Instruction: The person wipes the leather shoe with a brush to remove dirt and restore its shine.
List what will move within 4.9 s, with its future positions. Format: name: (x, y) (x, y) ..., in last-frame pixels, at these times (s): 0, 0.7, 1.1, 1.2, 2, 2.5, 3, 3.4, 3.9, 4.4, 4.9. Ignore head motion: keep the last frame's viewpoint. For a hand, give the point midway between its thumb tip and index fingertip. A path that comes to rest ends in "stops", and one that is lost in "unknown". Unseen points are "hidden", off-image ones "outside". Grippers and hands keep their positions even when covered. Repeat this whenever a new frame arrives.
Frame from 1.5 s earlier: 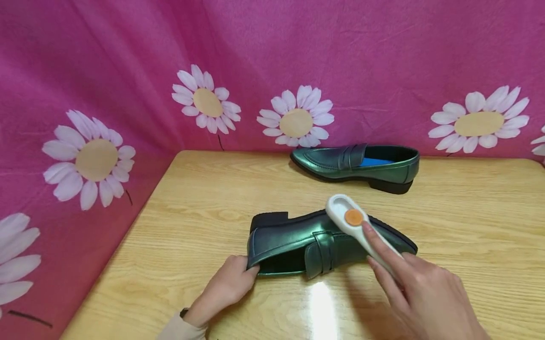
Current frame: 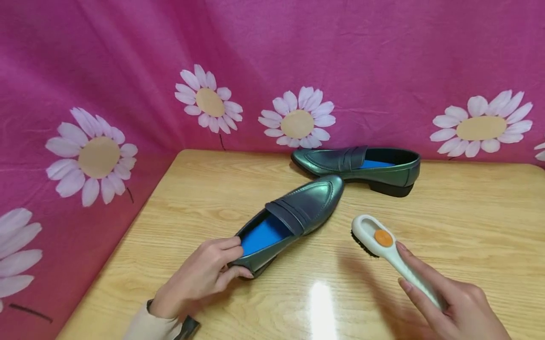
dark green leather loafer: (290, 222) (230, 196) (224, 187) (228, 186) (224, 188) (228, 201) stops
white shoe brush with orange button: (393, 253) (398, 255) (401, 255) (400, 256) (405, 258) (402, 260) (434, 248) (461, 246) (462, 247) (462, 248) (475, 246)
left hand: (248, 265) (240, 222) (250, 196) (255, 194) (259, 198) (272, 215) (313, 196) (397, 184) (402, 178) (409, 178) (408, 188)
right hand: (398, 258) (401, 257) (403, 258) (403, 259) (409, 263) (407, 262) (437, 251) (466, 248) (465, 249) (464, 251) (475, 249)

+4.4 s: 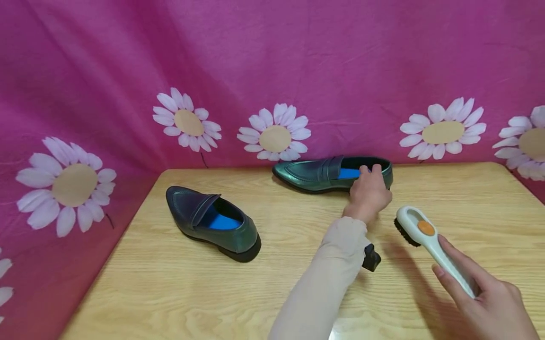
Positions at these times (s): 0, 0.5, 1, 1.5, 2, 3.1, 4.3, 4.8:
dark green leather loafer: (334, 175) (338, 182) (354, 206) (379, 275) (344, 243) (360, 267) stops
white shoe brush with orange button: (433, 246) (443, 242) (443, 239) (457, 237) (433, 238) (307, 285) hidden (317, 289)
left hand: (383, 182) (382, 191) (368, 240) (325, 276) (296, 225) (292, 225) (298, 233) (298, 234)
right hand: (435, 248) (444, 245) (445, 244) (456, 242) (433, 244) (315, 288) unknown

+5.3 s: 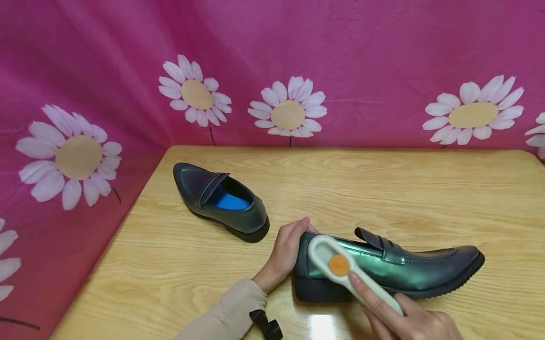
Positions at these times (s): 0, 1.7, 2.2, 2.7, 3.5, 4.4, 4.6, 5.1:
dark green leather loafer: (383, 267) (382, 264) (380, 259) (380, 259) (380, 258) (380, 258) (379, 258) (370, 253)
white shoe brush with orange button: (352, 277) (363, 282) (350, 296) (360, 283) hidden (374, 272) (392, 262) (379, 272)
left hand: (314, 226) (309, 221) (310, 222) (310, 222) (310, 222) (312, 224) (312, 224) (303, 217)
right hand: (352, 293) (369, 292) (360, 303) (367, 297) unknown

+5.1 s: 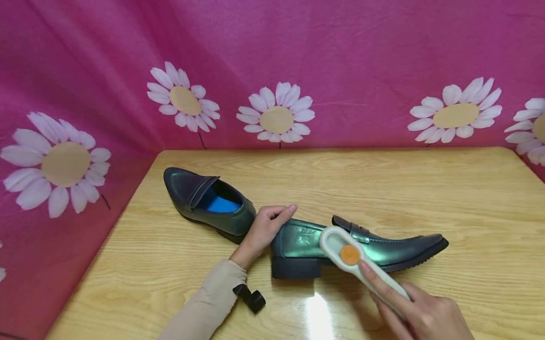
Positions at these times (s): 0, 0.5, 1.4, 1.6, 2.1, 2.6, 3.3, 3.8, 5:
dark green leather loafer: (356, 248) (354, 246) (355, 244) (360, 243) (367, 242) stops
white shoe brush with orange button: (361, 266) (367, 260) (376, 255) (384, 250) (382, 257) (402, 249) (382, 258) (398, 250) (421, 261)
left hand: (291, 215) (289, 213) (289, 209) (291, 209) (303, 203) (318, 207) (308, 206) stops
right hand: (367, 278) (377, 269) (378, 262) (383, 256) (384, 265) (395, 262) (389, 268) (392, 267) unknown

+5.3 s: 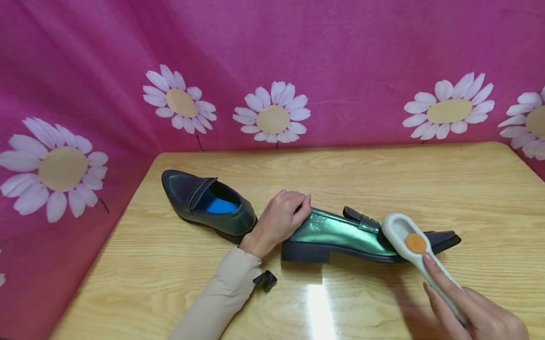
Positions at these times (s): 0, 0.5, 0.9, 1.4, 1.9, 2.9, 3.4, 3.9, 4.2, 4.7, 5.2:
white shoe brush with orange button: (422, 259) (447, 258) (446, 264) (440, 267) (443, 266) (421, 266) (412, 265) (452, 261) (472, 260) (477, 261) (485, 258)
right hand: (419, 266) (444, 264) (443, 271) (444, 272) (447, 270) (425, 270) (411, 276) unknown

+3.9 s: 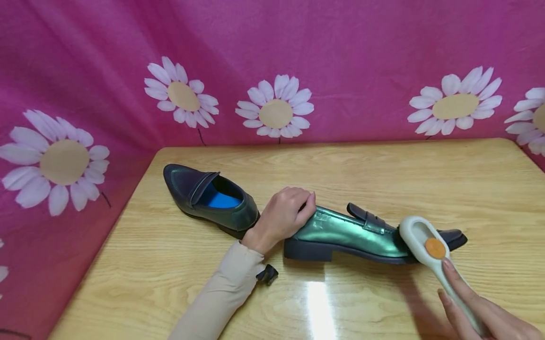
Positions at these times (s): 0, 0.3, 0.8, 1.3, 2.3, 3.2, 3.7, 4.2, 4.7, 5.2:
white shoe brush with orange button: (457, 259) (477, 257) (482, 259) (490, 255) (497, 259) (462, 260) (427, 269) (464, 250) (485, 267) (475, 270)
left hand: (311, 204) (311, 204) (311, 203) (312, 204) (312, 205) (314, 209) (323, 212) (321, 216) stops

